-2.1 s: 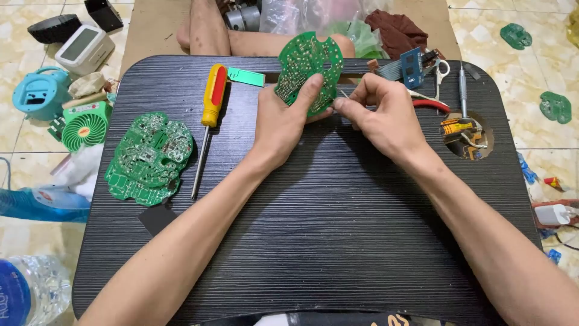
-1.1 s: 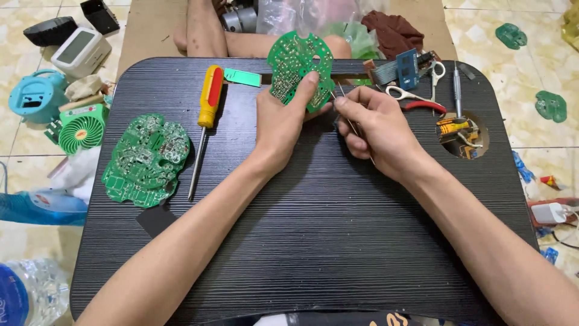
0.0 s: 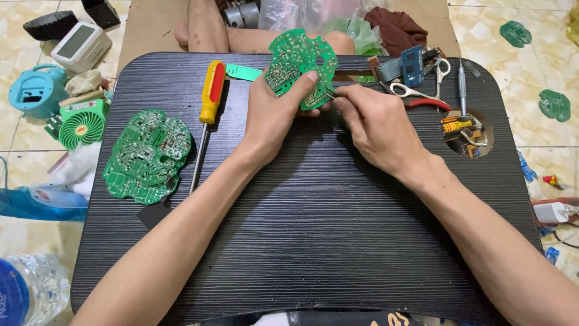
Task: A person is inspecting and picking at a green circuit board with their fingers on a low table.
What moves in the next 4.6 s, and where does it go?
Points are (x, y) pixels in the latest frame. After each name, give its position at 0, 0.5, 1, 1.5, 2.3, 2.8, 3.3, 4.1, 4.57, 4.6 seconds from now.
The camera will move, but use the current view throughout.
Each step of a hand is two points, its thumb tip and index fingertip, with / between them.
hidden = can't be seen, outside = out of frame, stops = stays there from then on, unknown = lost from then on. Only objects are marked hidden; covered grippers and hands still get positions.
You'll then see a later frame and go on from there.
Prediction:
metal tweezers: (344, 104) (337, 109) (334, 108) (336, 103) (332, 104) (332, 102) (349, 84) (332, 102) (346, 86) (346, 83)
left hand: (319, 72)/(309, 74) (310, 69)/(306, 81) (308, 68)/(304, 80) (310, 66)/(306, 77) (316, 78)/(315, 83) (314, 77)/(317, 82) (311, 76)/(316, 84) (314, 76)/(317, 87) (317, 78)/(319, 88) (319, 78)/(319, 89)
right hand: (339, 96)/(330, 96) (329, 104)/(325, 104) (327, 105)/(326, 113) (331, 100)/(331, 106) (330, 102)/(332, 112) (335, 100)/(333, 114) (350, 89)/(346, 105) (335, 101)/(338, 118) (346, 89)/(348, 112) (350, 84)/(351, 109)

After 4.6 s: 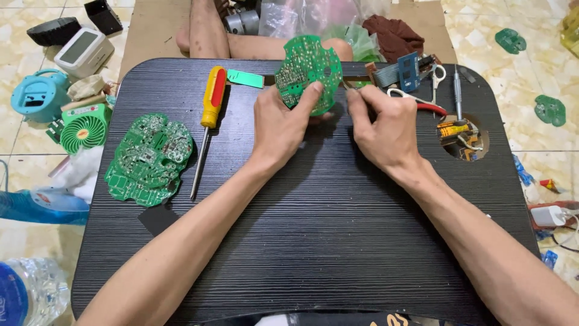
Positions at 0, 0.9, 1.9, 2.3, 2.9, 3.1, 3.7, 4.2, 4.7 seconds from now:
metal tweezers: (350, 89) (336, 102) (338, 101) (337, 98) stops
right hand: (353, 90)/(355, 115) (339, 102)/(343, 121) (338, 103)/(343, 118) (340, 101)/(344, 120) (338, 100)/(342, 119) (337, 101)/(343, 122) (337, 102)/(340, 123) (339, 98)/(344, 123) (337, 97)/(344, 123)

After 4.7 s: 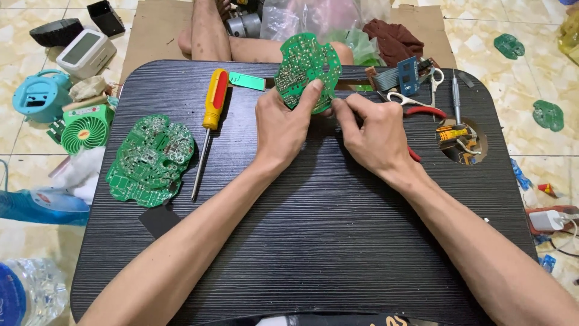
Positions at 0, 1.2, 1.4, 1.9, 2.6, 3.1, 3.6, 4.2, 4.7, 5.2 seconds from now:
metal tweezers: (335, 101) (346, 105) (348, 106) (350, 107) (351, 110) (352, 113) (346, 108) (356, 100) (344, 108) (343, 106)
right hand: (337, 100)/(344, 126) (343, 98)/(348, 123) (339, 106)/(339, 100) (338, 102)/(339, 102) (339, 104)/(339, 107) (337, 107)/(339, 109) (338, 105)/(338, 107) (345, 96)/(343, 100) (334, 104)/(336, 107) (337, 104)/(337, 106)

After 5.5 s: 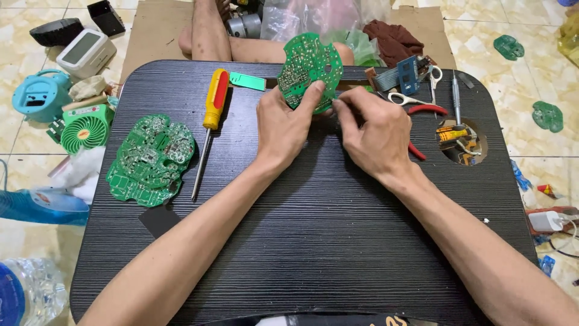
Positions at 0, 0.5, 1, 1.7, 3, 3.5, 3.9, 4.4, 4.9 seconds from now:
green circuit board: (310, 72) (305, 72) (302, 70) (280, 67) (298, 67) (303, 64) stops
metal tweezers: (346, 105) (351, 103) (352, 102) (353, 154) (349, 119) (350, 120) (348, 118) (347, 111) (344, 116)
left hand: (324, 85)/(325, 96) (323, 82)/(322, 97) (315, 76)/(316, 86) (295, 69)/(296, 88) (306, 78)/(309, 86) (314, 82)/(320, 90) (321, 90)/(321, 91) (321, 89)/(323, 89) (316, 86)/(319, 84)
right hand: (337, 102)/(337, 105) (343, 99)/(341, 102) (343, 99)/(343, 98) (337, 117)/(333, 121) (339, 104)/(337, 98) (341, 97)/(339, 102) (342, 95)/(338, 103) (341, 87)/(341, 97) (340, 92)/(335, 101)

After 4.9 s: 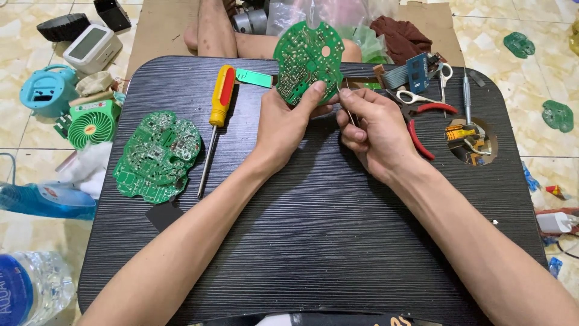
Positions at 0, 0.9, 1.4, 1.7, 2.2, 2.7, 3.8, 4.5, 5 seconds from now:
green circuit board: (308, 62) (315, 70) (313, 64) (314, 69) (313, 67) (309, 64) (297, 59) (306, 70) (303, 74)
metal tweezers: (350, 112) (353, 101) (350, 112) (353, 112) (355, 101) (353, 102) (346, 106) (350, 95) (343, 101)
left hand: (322, 82)/(325, 80) (324, 90)/(330, 97) (325, 85)/(328, 89) (323, 88)/(328, 94) (324, 87)/(327, 90) (324, 82)/(324, 85) (311, 75)/(313, 88) (324, 82)/(323, 83) (315, 85)/(318, 82)
right hand: (346, 88)/(341, 97) (343, 98)/(348, 104) (346, 87)/(341, 98) (342, 90)/(346, 100) (344, 97)/(348, 103) (345, 101)/(342, 98) (338, 103)/(336, 108) (345, 93)/(341, 81) (336, 101)/(333, 89)

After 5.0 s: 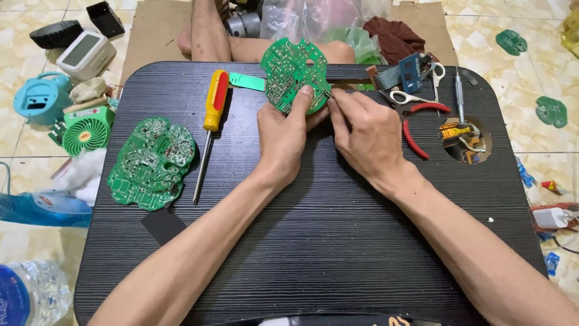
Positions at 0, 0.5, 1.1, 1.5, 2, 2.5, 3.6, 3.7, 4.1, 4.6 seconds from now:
metal tweezers: (336, 102) (340, 98) (343, 98) (344, 100) (336, 105) (343, 102) (347, 99) (349, 97) (346, 93) (344, 92)
left hand: (308, 87)/(310, 84) (307, 85)/(312, 84) (313, 88)/(319, 88) (313, 86)/(317, 85) (308, 88)/(311, 88) (314, 91)/(313, 93) (310, 78)/(316, 86) (311, 79)/(316, 86) (312, 81)/(314, 86) (333, 100)/(318, 94)
right hand: (328, 102)/(326, 91) (335, 96)/(329, 88) (340, 98)/(338, 102) (336, 98)/(336, 101) (329, 104)/(332, 109) (332, 99)/(331, 96) (335, 97)/(337, 81) (340, 93)/(334, 86) (342, 90)/(339, 89) (340, 87)/(341, 90)

